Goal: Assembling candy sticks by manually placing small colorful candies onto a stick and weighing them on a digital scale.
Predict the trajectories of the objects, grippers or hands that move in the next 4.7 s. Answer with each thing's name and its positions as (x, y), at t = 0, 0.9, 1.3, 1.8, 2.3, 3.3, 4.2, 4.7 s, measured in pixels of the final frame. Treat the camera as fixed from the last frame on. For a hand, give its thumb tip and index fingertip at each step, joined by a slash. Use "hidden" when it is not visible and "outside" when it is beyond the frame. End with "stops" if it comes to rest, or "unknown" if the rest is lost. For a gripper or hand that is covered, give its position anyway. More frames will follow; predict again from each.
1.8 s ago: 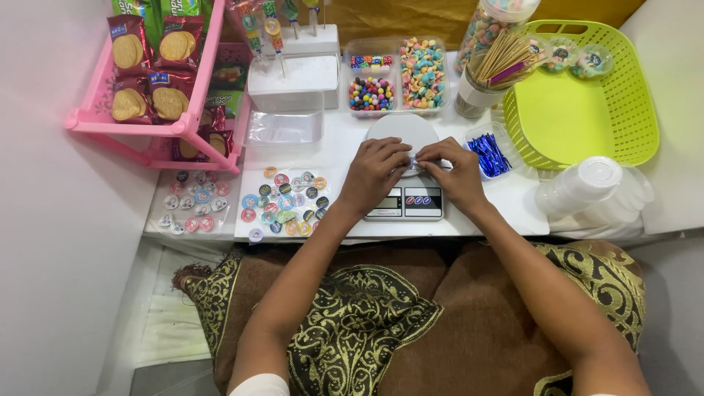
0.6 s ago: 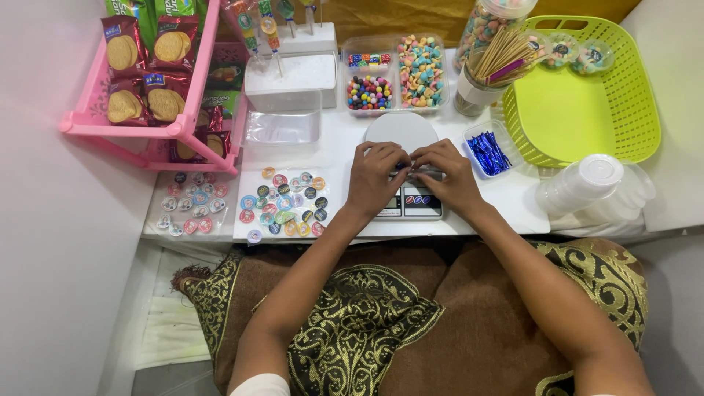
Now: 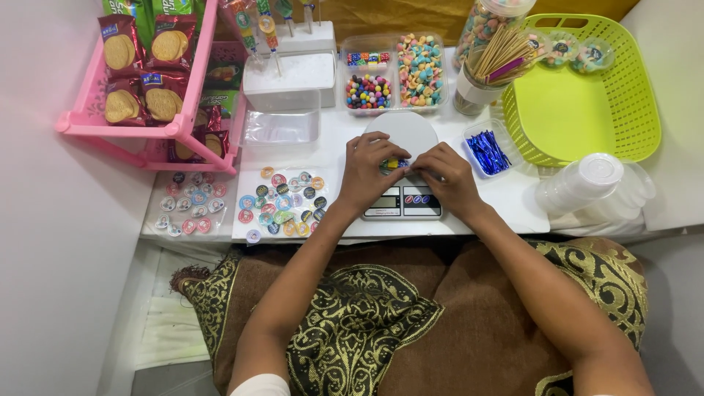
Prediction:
colorful candy stick in clear wrapper: (393, 164) (394, 159) (394, 161) (399, 159) (396, 163) (398, 155) (406, 170) (398, 172)
left hand: (410, 168)/(408, 156) (378, 154)/(367, 146) (379, 156)/(370, 147) (382, 154)/(381, 150) (383, 152)/(382, 148) (373, 158)/(378, 144) (419, 177)/(420, 164) (418, 180)/(417, 164)
right hand: (416, 167)/(413, 167) (422, 168)/(418, 167) (419, 170)/(417, 170) (424, 165)/(425, 171) (421, 167)/(421, 174) (424, 162)/(425, 168) (426, 172)/(425, 180) (422, 174)/(423, 180)

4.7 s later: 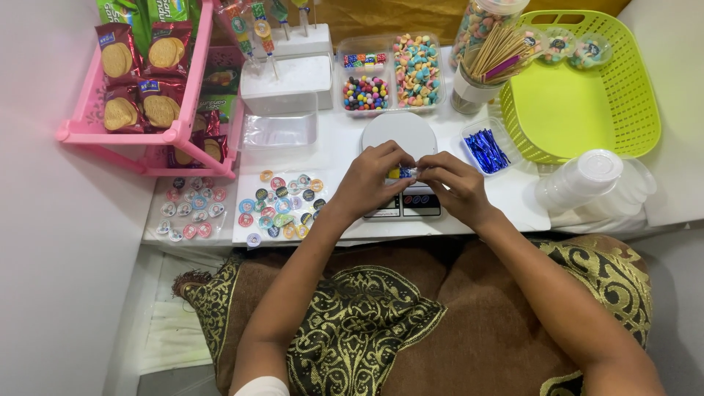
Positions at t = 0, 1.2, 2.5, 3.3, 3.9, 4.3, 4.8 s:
colorful candy stick in clear wrapper: (395, 173) (393, 183) (404, 177) (405, 151) stops
left hand: (415, 180)/(414, 164) (405, 169)/(407, 163) (412, 177)/(416, 165) (390, 146)/(388, 138) (389, 146)/(388, 138) (391, 147)/(391, 138) (409, 163)/(407, 169)
right hand: (419, 174)/(420, 180) (410, 180)/(412, 188) (419, 175)/(419, 170) (432, 160)/(431, 154) (426, 165)/(430, 159) stops

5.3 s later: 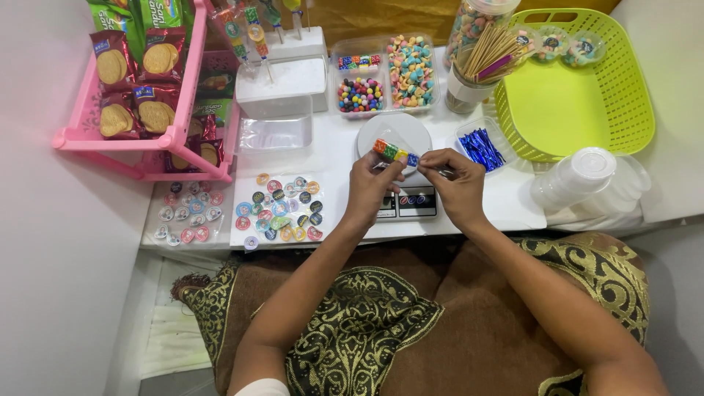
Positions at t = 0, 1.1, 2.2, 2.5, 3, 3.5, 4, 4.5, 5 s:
colorful candy stick in clear wrapper: (396, 153) (390, 157) (400, 149) (393, 153) (389, 150) (389, 151) (399, 146) (405, 141) (423, 146)
left hand: (406, 157)/(400, 158) (406, 158)/(397, 157) (424, 167)/(419, 163) (420, 165)/(418, 165) (413, 167)/(405, 162) (410, 170)/(404, 170) (414, 168)/(412, 165) (406, 167)/(404, 163) (415, 171)/(410, 161)

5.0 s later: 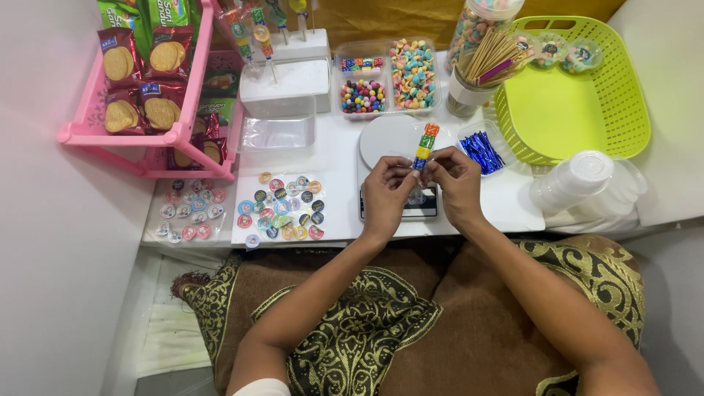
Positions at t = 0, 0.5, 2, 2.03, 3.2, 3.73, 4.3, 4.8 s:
colorful candy stick in clear wrapper: (425, 147) (429, 148) (435, 158) (435, 158) (421, 144) (426, 146) (437, 150) (443, 155)
right hand: (426, 160)/(427, 159) (427, 158)/(435, 164) (450, 139)/(448, 145) (450, 140)/(448, 145) (477, 148)/(475, 143) (481, 133)/(479, 129) (431, 159)/(432, 158) (421, 167)/(418, 163)

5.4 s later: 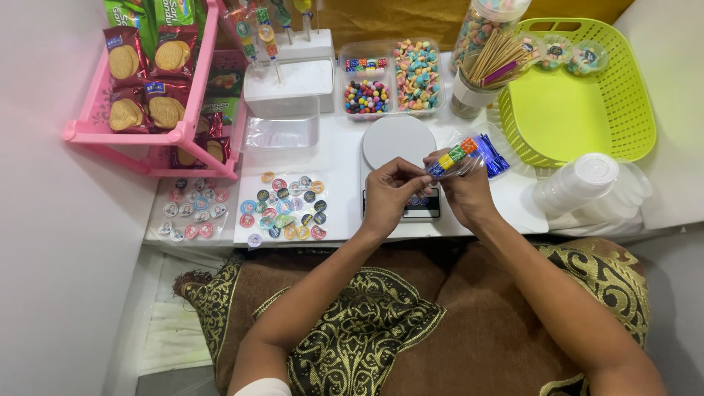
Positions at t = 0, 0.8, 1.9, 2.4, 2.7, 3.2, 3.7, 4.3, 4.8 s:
colorful candy stick in clear wrapper: (451, 157) (452, 158) (437, 149) (433, 176) (456, 189) (442, 147) stops
blue twist tie: hidden hidden (420, 174) (425, 170) (428, 167) (434, 167) (432, 170) (428, 172) (424, 173)
left hand: (431, 178)/(426, 175) (432, 177)/(426, 171) (415, 167)/(416, 165) (423, 177)/(427, 177) (432, 192)/(439, 193) (418, 168)/(414, 165) stops
right hand: (431, 169)/(431, 157) (427, 172)/(429, 160) (425, 175)/(423, 176) (432, 162)/(432, 171) (436, 153)/(440, 158) (444, 164)/(444, 170) (438, 169)/(435, 174) (434, 172)/(431, 173) (432, 173)/(427, 181)

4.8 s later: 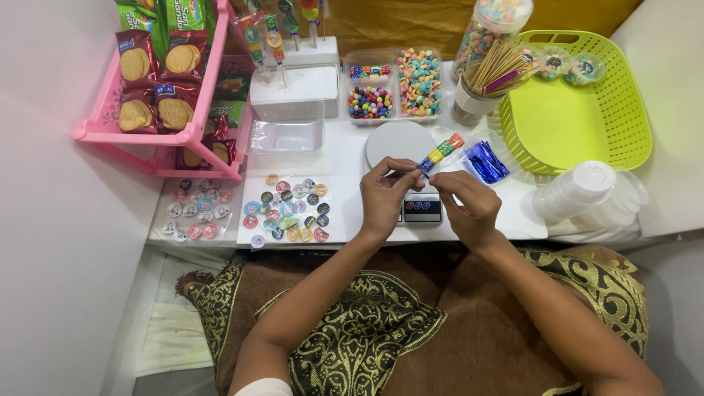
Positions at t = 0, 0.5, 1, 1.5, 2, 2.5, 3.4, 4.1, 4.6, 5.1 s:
colorful candy stick in clear wrapper: (441, 153) (442, 182) (468, 204) (477, 204) (452, 164) (439, 152) (434, 148) (431, 147) (429, 149) (438, 154)
blue twist tie: (426, 177) (436, 180) (443, 194) (448, 199) (427, 176) (417, 172) stops
left hand: (420, 170)/(417, 170) (430, 186)/(431, 186) (438, 202)/(443, 201) (446, 201)/(448, 199) (422, 171)/(424, 172) (417, 166)/(418, 165) (412, 162)/(411, 161) (410, 165)/(409, 163) (408, 167)/(407, 166) (412, 167)/(413, 169)
right hand: (434, 178)/(428, 185) (439, 173)/(434, 170) (445, 196)/(442, 192) (444, 198)/(446, 197) (427, 174)/(425, 173) (418, 170)/(416, 164) (424, 173)/(422, 180) (422, 173)/(421, 180) (423, 176)/(417, 186) (424, 172)/(424, 178)

